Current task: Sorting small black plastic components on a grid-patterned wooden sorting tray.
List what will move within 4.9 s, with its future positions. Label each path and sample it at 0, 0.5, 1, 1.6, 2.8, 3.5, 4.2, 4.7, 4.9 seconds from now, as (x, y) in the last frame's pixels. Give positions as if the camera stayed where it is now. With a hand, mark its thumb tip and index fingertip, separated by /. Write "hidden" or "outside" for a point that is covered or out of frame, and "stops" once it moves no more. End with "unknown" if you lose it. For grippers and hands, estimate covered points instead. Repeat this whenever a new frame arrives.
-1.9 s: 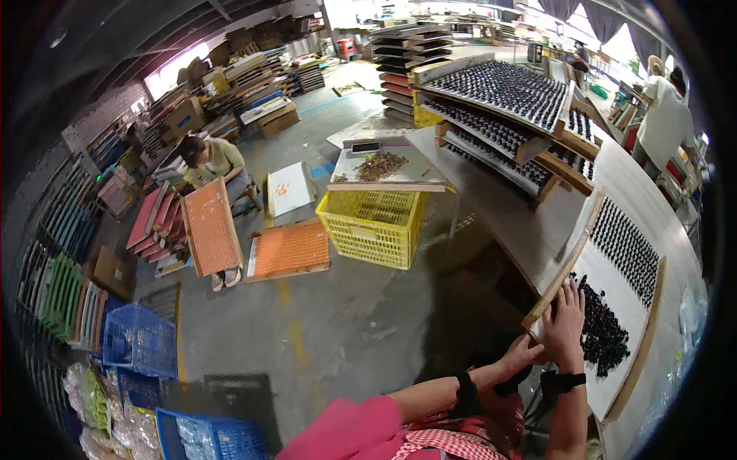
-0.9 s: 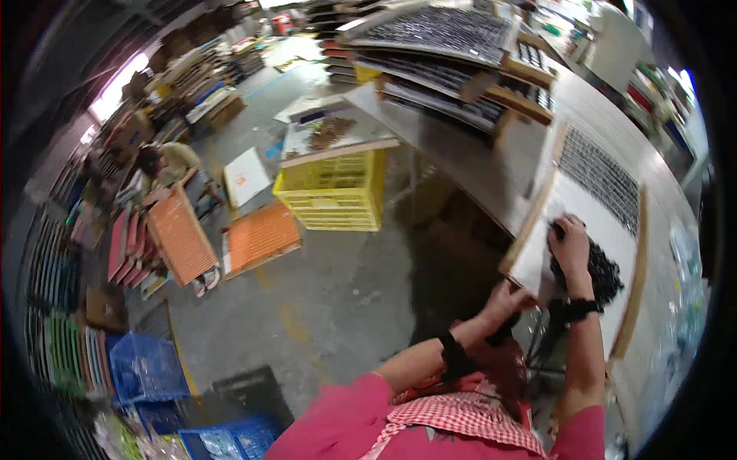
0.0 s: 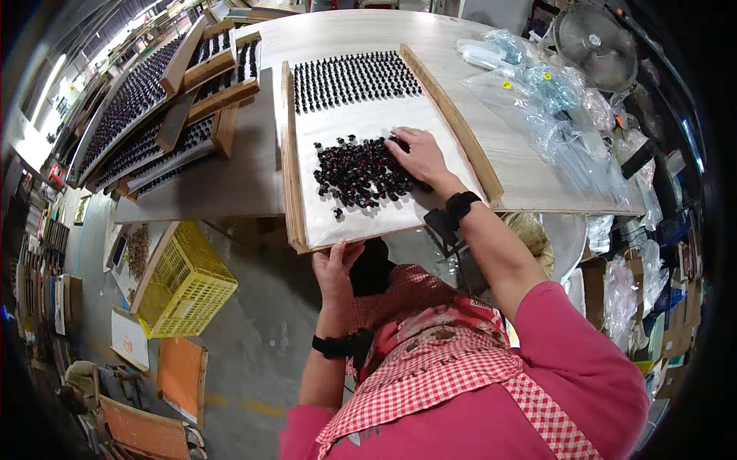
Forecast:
clear pack of zip bags with red stripe: hidden hidden hidden hidden (614, 196) (640, 204) (540, 124) (485, 153) (489, 153)
left hand: (340, 241)/(338, 230) (338, 240)/(334, 228) (336, 242)/(335, 230) (328, 241)/(329, 229) (513, 240)/(527, 233) (512, 229)/(524, 219) (509, 243)/(522, 235) (447, 258)/(458, 251) (446, 261)/(457, 253)
right hand: (391, 144)/(396, 132) (400, 151)/(405, 128) (378, 153)/(385, 134) (397, 159)/(400, 132) (629, 213)/(631, 208) (661, 206)/(658, 203) (583, 121)/(576, 120) (544, 166)/(544, 163) (535, 180)/(538, 182)

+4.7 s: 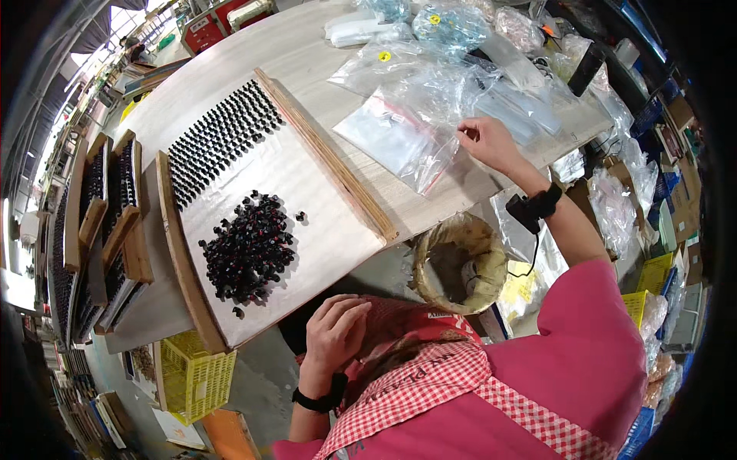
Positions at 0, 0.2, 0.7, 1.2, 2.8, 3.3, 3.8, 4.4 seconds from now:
clear pack of zip bags with red stripe: (397, 138) (403, 135) (410, 108) (404, 97) (398, 118) stops
small clear zip bag: hidden hidden hidden outside (256, 370) (257, 365) (259, 364) (268, 369)
left hand: (362, 314)/(368, 305) (362, 317)/(367, 309) (360, 320)/(365, 313) (339, 327)/(345, 324) (291, 385)/(286, 395) (274, 377)/(272, 387) (275, 377)/(268, 384) (269, 378)/(267, 382)
right hand: (461, 139)/(462, 133) (457, 160)/(462, 158) (446, 93)/(453, 93) outside (278, 392)/(275, 388) (269, 376)/(269, 379) (276, 376)/(266, 378) (272, 375)/(266, 371)

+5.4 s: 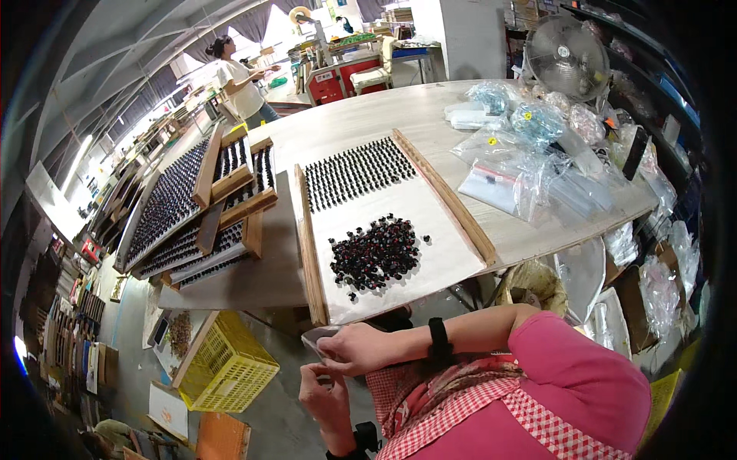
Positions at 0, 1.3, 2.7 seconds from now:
small clear zip bag: (322, 346) (309, 361) hidden
left hand: (331, 369)/(324, 372) (296, 391)/(292, 367) (390, 307)/(396, 311)
right hand: (329, 365)/(336, 355) (325, 340)/(326, 332) (474, 105)/(475, 102)

